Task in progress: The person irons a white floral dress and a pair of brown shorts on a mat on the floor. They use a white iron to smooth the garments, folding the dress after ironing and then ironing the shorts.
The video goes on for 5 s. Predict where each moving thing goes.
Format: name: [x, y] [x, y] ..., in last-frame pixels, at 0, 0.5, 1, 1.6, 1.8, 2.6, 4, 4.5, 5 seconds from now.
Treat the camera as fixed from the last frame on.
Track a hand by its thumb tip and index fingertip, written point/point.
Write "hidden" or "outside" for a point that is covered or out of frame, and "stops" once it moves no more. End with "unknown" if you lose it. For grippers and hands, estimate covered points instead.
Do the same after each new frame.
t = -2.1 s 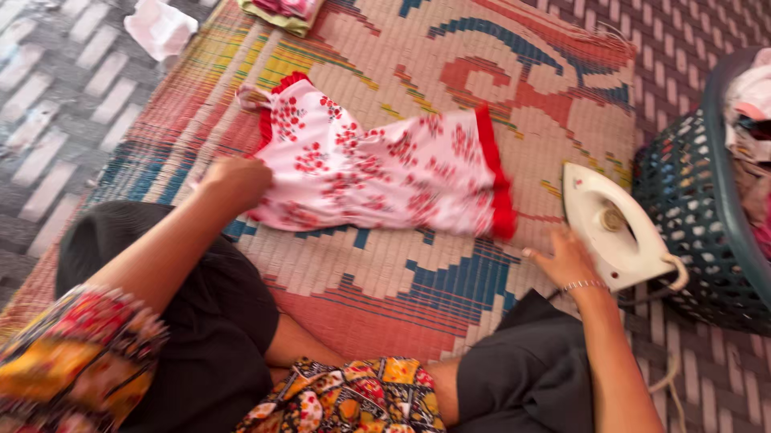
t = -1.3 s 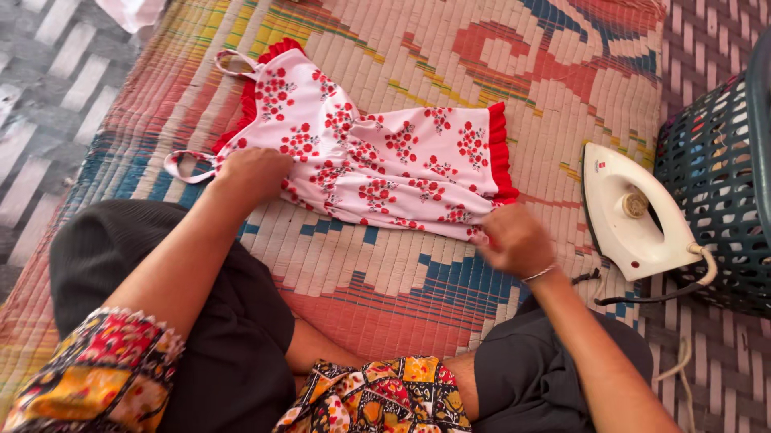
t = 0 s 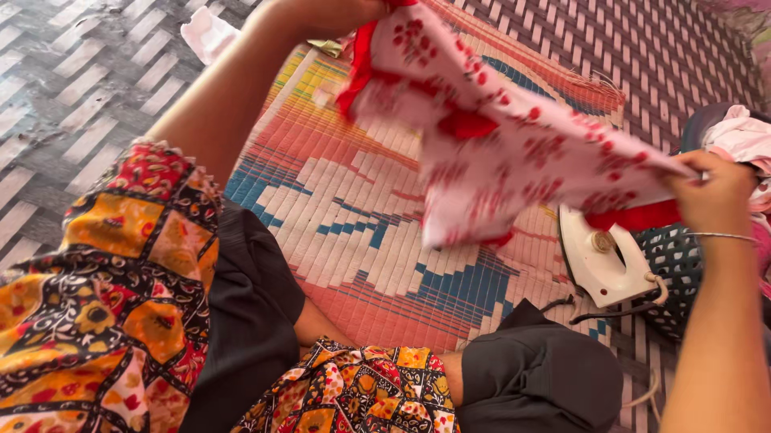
white floral dress with red trim: [500, 138] [393, 190] [388, 201] [382, 168] [390, 171] [386, 202] [408, 178] [388, 233] [384, 215]
left hand: [382, 13]/[388, 15] [276, 165]/[279, 163] [311, 123]/[311, 106] [311, 167]/[316, 155] [296, 215]/[310, 193] [289, 202]/[290, 200] [283, 117]/[288, 113] [281, 193]/[263, 197] [274, 161]/[267, 165]
right hand: [659, 178]/[662, 172] [505, 279]/[510, 276] [486, 162]/[499, 161] [461, 268]/[478, 261] [470, 299]/[474, 283] [530, 276]/[525, 277] [599, 178]/[588, 171] [515, 237]/[507, 249] [507, 243]/[514, 236]

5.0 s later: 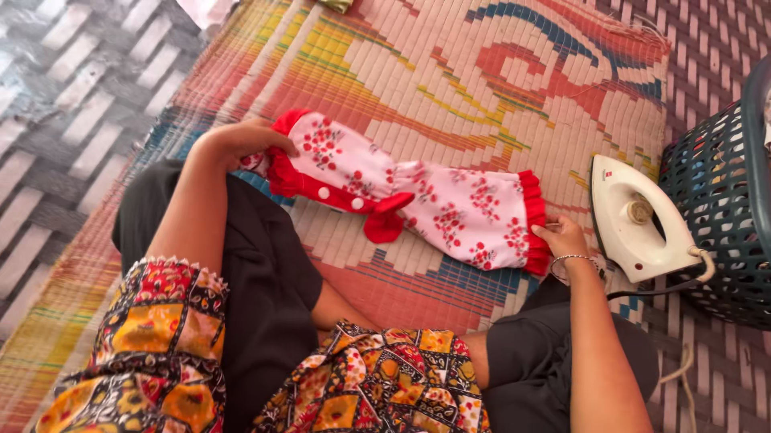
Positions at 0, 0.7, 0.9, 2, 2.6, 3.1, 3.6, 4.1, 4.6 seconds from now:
white floral dress with red trim: [410, 198] [445, 209] [444, 203] [452, 208] [475, 212] [460, 215] stops
left hand: [296, 148]/[288, 151] [455, 168]/[443, 165] [399, 166]/[379, 146] [466, 180]/[450, 161] [485, 204]/[487, 165] [498, 211]/[496, 170] [493, 210]/[492, 172] [498, 235]/[484, 176] [397, 173]/[393, 190]
right hand: [536, 223]/[543, 215] [529, 198]/[494, 212] [512, 198]/[504, 209] [496, 189]/[459, 178] [503, 209]/[507, 198] [498, 210]/[498, 200] [493, 192]/[490, 209] [490, 204]/[480, 211] [498, 213]/[476, 207]

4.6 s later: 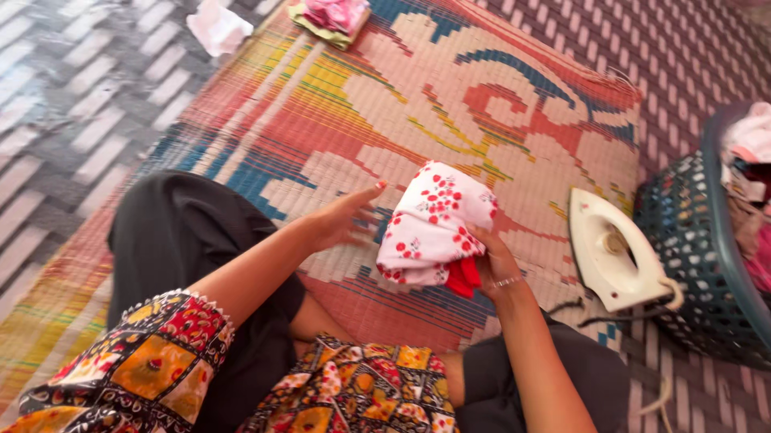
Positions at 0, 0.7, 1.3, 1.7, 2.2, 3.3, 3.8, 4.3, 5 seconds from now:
white floral dress with red trim: [436, 229] [324, 159] [311, 64] [303, 61] stops
brown shorts: [743, 223] [743, 223] [743, 223] [743, 223] [743, 223] [743, 223] [724, 223] [741, 161] [436, 208]
left hand: [379, 187]/[377, 205] [308, 135]/[320, 142] [210, 59]/[199, 59] [217, 68]/[203, 64] [326, 102]/[321, 75] [677, 278]/[726, 252] [660, 298]/[713, 256] [622, 221]/[628, 148] [390, 201]/[392, 180]
right hand: [469, 226]/[450, 222] [360, 162]/[343, 161] [305, 62]/[311, 55] [279, 73]/[283, 74] [416, 166]/[418, 166] [728, 282]/[738, 295] [704, 256]/[709, 240] [712, 205]/[718, 176] [481, 235]/[484, 228]

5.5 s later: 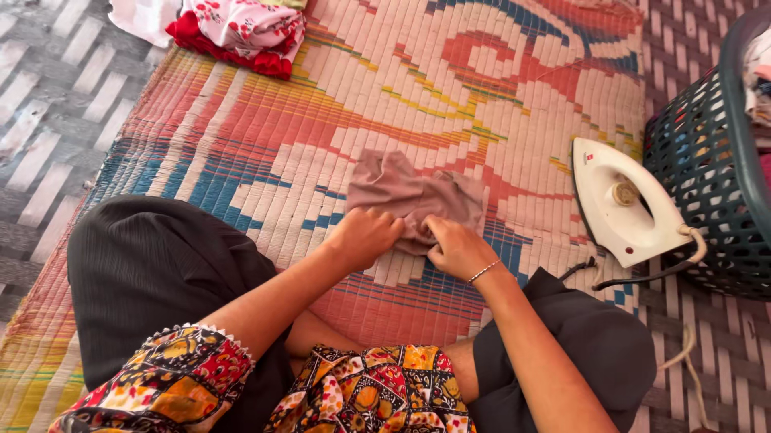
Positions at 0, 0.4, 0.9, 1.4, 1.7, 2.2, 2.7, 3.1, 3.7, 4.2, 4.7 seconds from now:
brown shorts: [414, 202] [435, 235] [405, 183] [393, 190] [377, 183] [361, 189] [400, 145] [407, 157] [409, 178] [399, 154] [425, 155]
white iron: [625, 202] [625, 202] [625, 202] [609, 203] [555, 187] [504, 214] [502, 212] [517, 216] [519, 240] stops
left hand: [379, 247]/[390, 227] [410, 169]/[422, 167] [361, 156]/[337, 126] [332, 197]/[323, 192] [320, 163]/[323, 146] [396, 160]/[400, 148] [455, 161]/[461, 141] [396, 230]/[405, 222] [367, 134]/[346, 123] [465, 188]/[440, 139] [488, 185]/[471, 150]
right hand: [437, 245]/[430, 229] [515, 198]/[492, 183] [603, 170]/[632, 157] [602, 189]/[622, 182] [560, 168]/[569, 171] [494, 192]/[509, 202] [491, 189]/[507, 203] [512, 197]/[527, 212] [516, 214]/[531, 230] stops

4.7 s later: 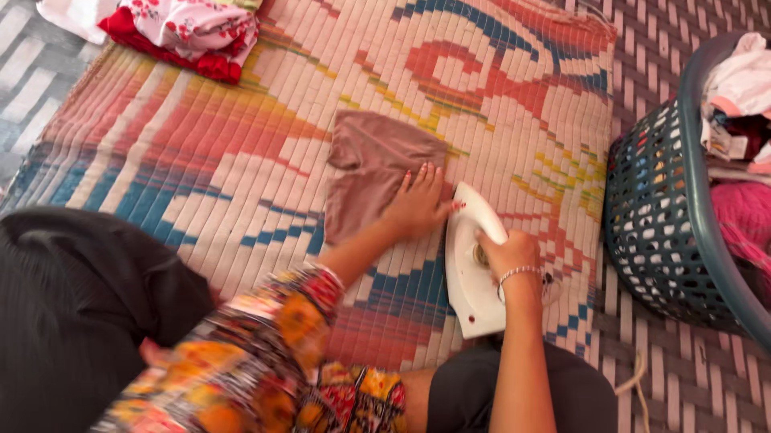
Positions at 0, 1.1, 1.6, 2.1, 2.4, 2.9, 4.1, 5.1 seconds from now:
brown shorts: [383, 174] [352, 165] stops
white iron: [479, 261] [399, 232] [392, 192] [378, 212] [376, 218] [356, 219] [372, 246] [388, 216]
left hand: [451, 205]/[436, 167] [345, 168]/[333, 169] [330, 164]/[319, 159] [324, 173]/[311, 160] [315, 181]/[296, 143] [291, 166]/[273, 133] [323, 203]/[316, 179] [327, 208]/[318, 162]
right hand: [477, 232]/[492, 252] [398, 193]/[414, 218] [384, 155]/[402, 182] [371, 171]/[391, 202] [364, 180]/[384, 211] [339, 180]/[364, 209] [360, 206]/[385, 229] [391, 175]/[407, 202]

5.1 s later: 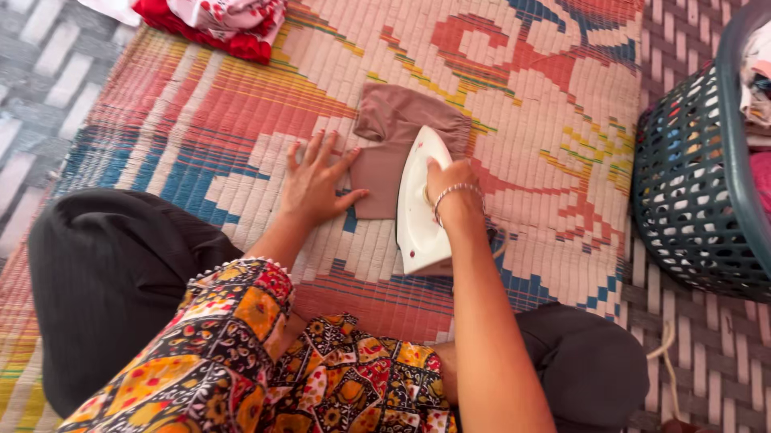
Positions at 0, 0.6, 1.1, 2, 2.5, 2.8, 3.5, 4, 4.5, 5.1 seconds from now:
white iron: [428, 201] [436, 198] [438, 208] [401, 204] [388, 192] [390, 201] [397, 231] [394, 208] [416, 204] [435, 213]
left hand: [367, 194]/[357, 149] [366, 195]/[354, 146] [368, 202]/[353, 145] [345, 177]/[339, 142] [333, 175]/[326, 143] [333, 161]/[325, 129] [340, 177]/[331, 147] [358, 190]/[348, 157] [362, 201]/[347, 160] [361, 200]/[345, 159]
right hand: [431, 160]/[445, 186] [440, 160]/[447, 189] [432, 169]/[449, 201] [389, 163]/[413, 195] [372, 149]/[397, 179] [375, 158]/[398, 189] [389, 189]/[409, 219] [387, 163]/[407, 197] [414, 156]/[439, 177] [443, 166]/[449, 202]

